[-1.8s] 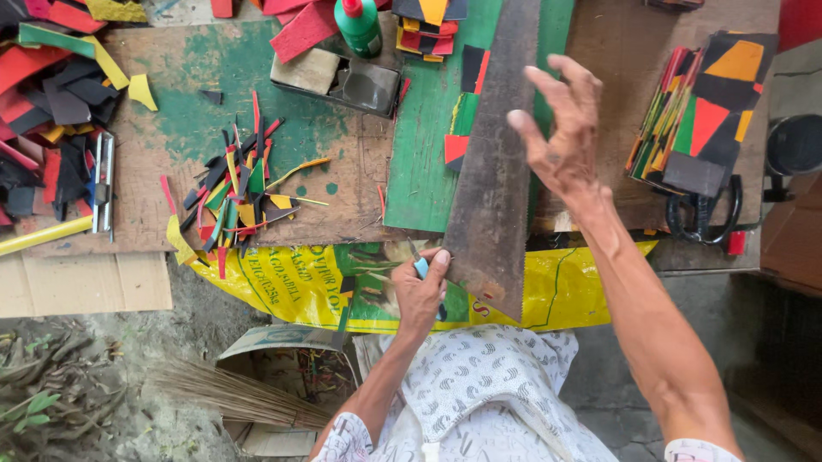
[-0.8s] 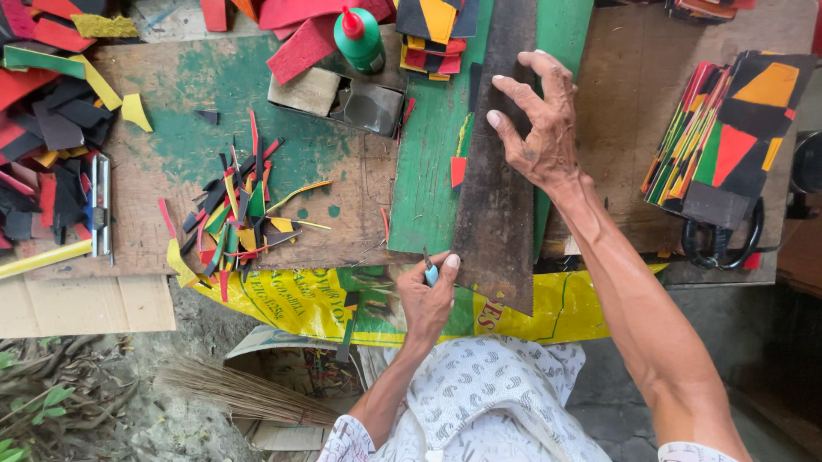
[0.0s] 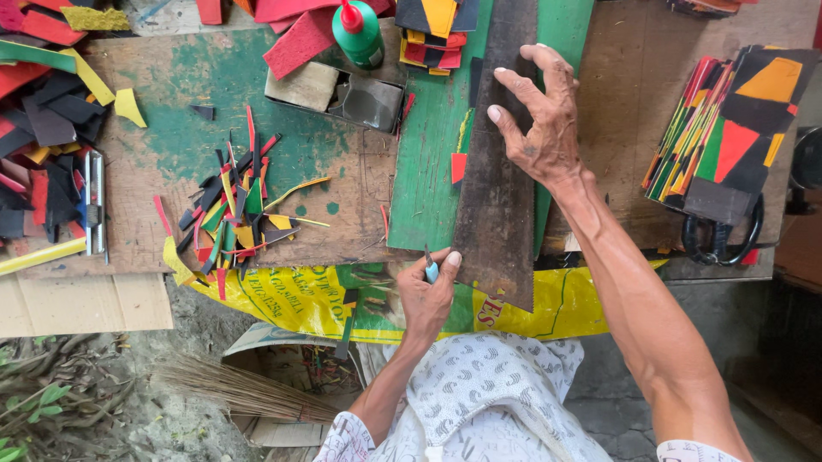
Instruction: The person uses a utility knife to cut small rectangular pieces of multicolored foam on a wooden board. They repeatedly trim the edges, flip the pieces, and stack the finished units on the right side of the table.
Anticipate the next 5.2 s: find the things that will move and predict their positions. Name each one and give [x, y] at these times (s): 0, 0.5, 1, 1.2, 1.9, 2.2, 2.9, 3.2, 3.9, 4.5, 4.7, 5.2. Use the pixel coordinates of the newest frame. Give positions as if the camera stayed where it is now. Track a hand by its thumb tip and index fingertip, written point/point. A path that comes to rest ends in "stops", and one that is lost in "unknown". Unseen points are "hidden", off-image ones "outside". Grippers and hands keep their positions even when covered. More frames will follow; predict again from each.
blue utility knife: [432, 271] [426, 272] [426, 269] [425, 269] [425, 267] [423, 267] [435, 159] [464, 92] [462, 86] [462, 91] [460, 109] [453, 154]
dark tapered saw blade: [500, 158] [500, 157] [498, 157] [499, 157] [498, 157] [497, 157] [498, 131] [496, 132] [492, 132] [487, 136] [488, 139] [487, 144]
left hand: [455, 256]/[456, 250] [454, 259]/[457, 261] [454, 256]/[456, 265] [454, 254]/[456, 265] [453, 254]/[453, 266] [451, 253]/[452, 266] [443, 169]/[441, 154] [468, 95]/[470, 89] [467, 85]/[461, 94] [464, 99]/[463, 102] [462, 116]/[461, 120] [453, 169]/[452, 172]
right hand: [491, 111]/[500, 75] [493, 114]/[501, 75] [493, 113]/[502, 75] [493, 113]/[500, 76] [491, 113]/[499, 77] [476, 154]/[497, 77] [473, 173]/[491, 68] [473, 178]/[484, 69] [467, 173]/[480, 74] [471, 175]/[476, 72] [473, 174]/[477, 73] [467, 178]/[479, 76]

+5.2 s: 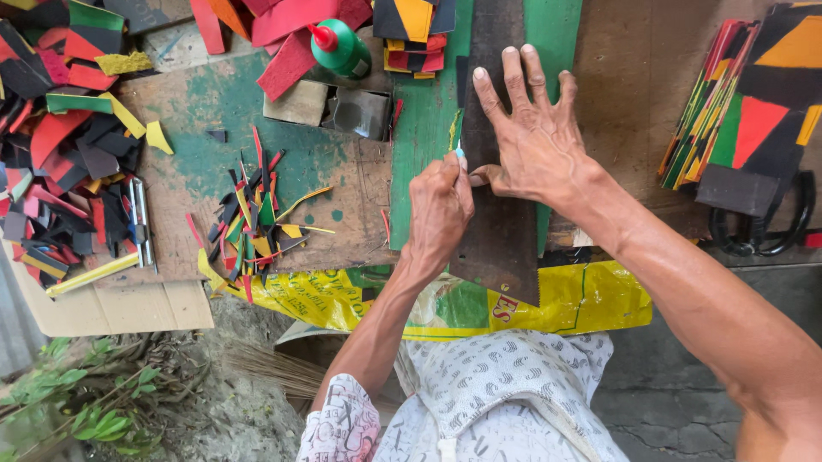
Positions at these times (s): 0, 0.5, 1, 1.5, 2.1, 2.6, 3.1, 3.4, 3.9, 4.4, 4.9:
blue utility knife: [460, 157] [458, 213] [446, 229] [461, 84] [464, 88] [466, 94] [459, 161] [461, 162] [458, 207] [426, 168] [466, 88]
left hand: [460, 172]/[460, 175] [457, 226]/[459, 218] [447, 232]/[448, 221] [463, 85]/[462, 93] [471, 87]/[467, 103] [470, 99]/[468, 112] [461, 164]/[459, 171] [462, 173]/[462, 179] [457, 225]/[459, 223] [432, 179]/[435, 165] [471, 86]/[476, 100]

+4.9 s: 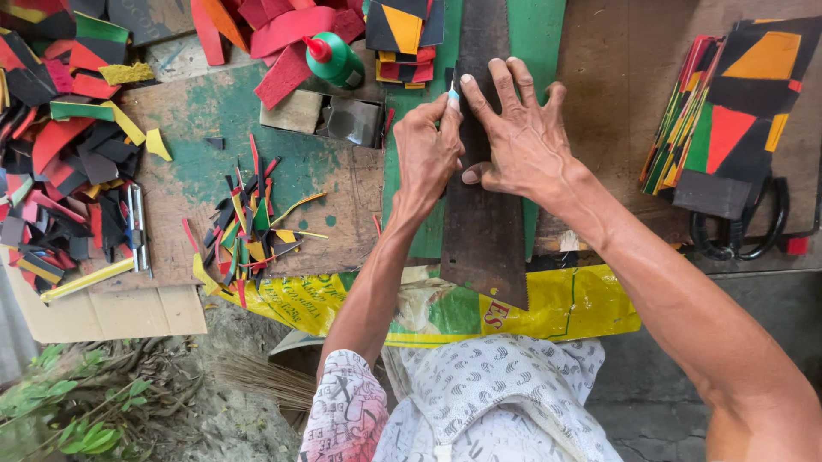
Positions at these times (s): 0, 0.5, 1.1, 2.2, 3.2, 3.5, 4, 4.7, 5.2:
blue utility knife: [452, 99] [451, 102] [453, 129] [440, 155] [406, 151] [449, 97] [454, 97] [456, 102] [450, 93]
red and green foam offcut: hidden hidden hidden [445, 126] [404, 165] [393, 176] stops
left hand: [457, 97]/[463, 110] [455, 103]/[454, 116] [455, 129]/[457, 133] [454, 150]/[440, 158] [415, 155]/[402, 144] [456, 103]/[458, 98] [458, 103]/[458, 112] [458, 119]/[455, 119] [450, 101]/[454, 99]
right hand: [470, 180]/[468, 79] [474, 176]/[466, 81] [480, 173]/[468, 78] [475, 169]/[470, 71] [471, 170]/[467, 70] [478, 164]/[469, 75] stops

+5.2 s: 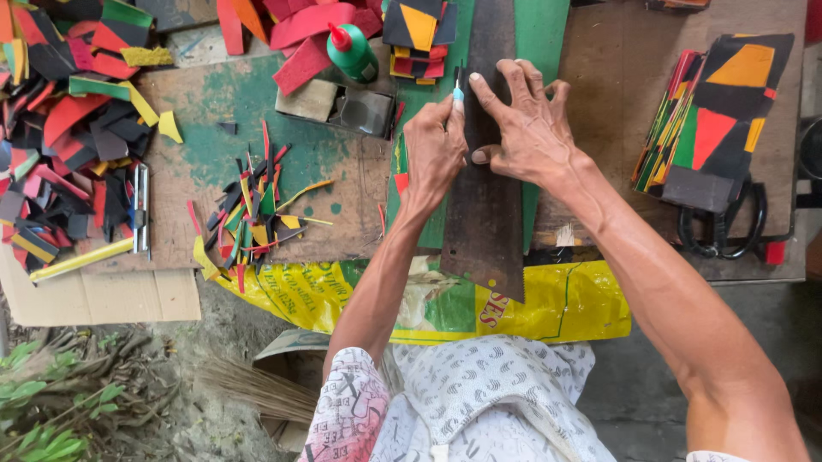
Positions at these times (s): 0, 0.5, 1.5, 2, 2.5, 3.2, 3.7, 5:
blue utility knife: [457, 96] [460, 94] [343, 202] [311, 234] [324, 257] [422, 271] [368, 270] [396, 263]
dark tapered saw blade: [488, 146] [490, 144] [478, 161] [478, 161] [478, 161] [484, 159] [393, 141] [479, 156]
patchwork foam rectangle with brown corner: hidden hidden hidden hidden hidden hidden [489, 134] [813, 108]
small black foam offcut: [459, 77] [459, 77] [459, 77] [436, 119] [356, 218] stops
left hand: [457, 103]/[460, 102] [465, 103]/[463, 113] [350, 208]/[349, 191] [312, 234]/[320, 221] [334, 258]/[340, 250] [440, 256]/[444, 253] [374, 253]/[384, 248] [416, 252]/[420, 256]
right hand: [480, 166]/[475, 81] [483, 164]/[475, 80] [461, 151]/[442, 122] [430, 143]/[434, 101] [479, 159]/[462, 133] [544, 153]/[534, 126] [493, 144]/[518, 69] [656, 63]/[697, 13]

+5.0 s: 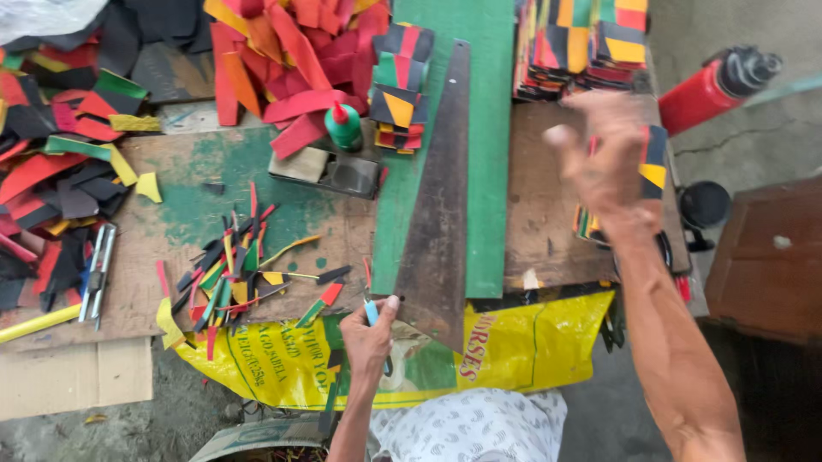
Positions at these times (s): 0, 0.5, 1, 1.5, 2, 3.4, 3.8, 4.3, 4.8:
blue utility knife: [372, 313] [337, 318] [323, 190] [341, 195] [318, 194] [336, 211] [319, 202] [382, 323] [334, 322]
dark tapered saw blade: [439, 212] [439, 205] [439, 205] [439, 205] [439, 205] [439, 205] [439, 205] [434, 211] [389, 208]
patchwork foam rectangle with yellow and pink wedges: hidden [393, 69] [417, 26] [481, 38] [487, 226] [469, 239] [473, 241] [521, 261] [458, 236]
left hand: [392, 299]/[394, 305] [355, 304]/[356, 305] [329, 194]/[328, 187] [328, 194]/[331, 191] [328, 205]/[327, 195] [331, 207]/[334, 217] [324, 210]/[334, 228] [403, 304]/[385, 304] [337, 295]/[346, 279]
right hand: [555, 133]/[571, 105] [397, 111]/[390, 74] [455, 16]/outside [527, 46]/[516, 25] [514, 187]/[514, 187] [491, 234]/[511, 196] [499, 233]/[515, 198] [540, 234]/[556, 203] [472, 242]/[492, 195]

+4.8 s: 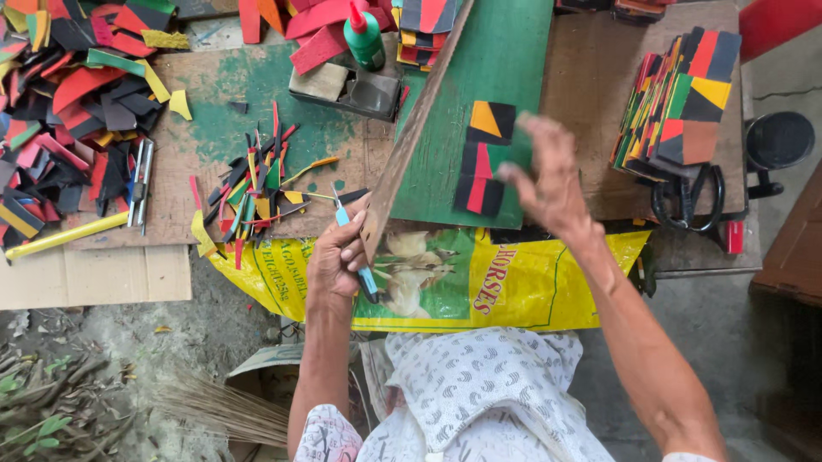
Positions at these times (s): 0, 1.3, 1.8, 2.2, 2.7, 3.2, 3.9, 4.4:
blue utility knife: [351, 239] [357, 225] [415, 254] [428, 249] stops
dark tapered saw blade: [415, 128] [396, 133] [482, 162] [487, 162] stops
patchwork foam rectangle with yellow and pink wedges: [484, 159] [466, 124] [455, 116] stops
left hand: [354, 213]/[365, 198] [358, 201]/[380, 194] [435, 240]/[441, 236] [447, 236]/[450, 234] [448, 234]/[451, 237] [448, 236]/[453, 239] [447, 235]/[453, 240] [454, 236]/[456, 241]
right hand: [499, 167]/[527, 114] [466, 190]/[478, 140] [540, 107]/[546, 86] [477, 121]/[483, 86] stops

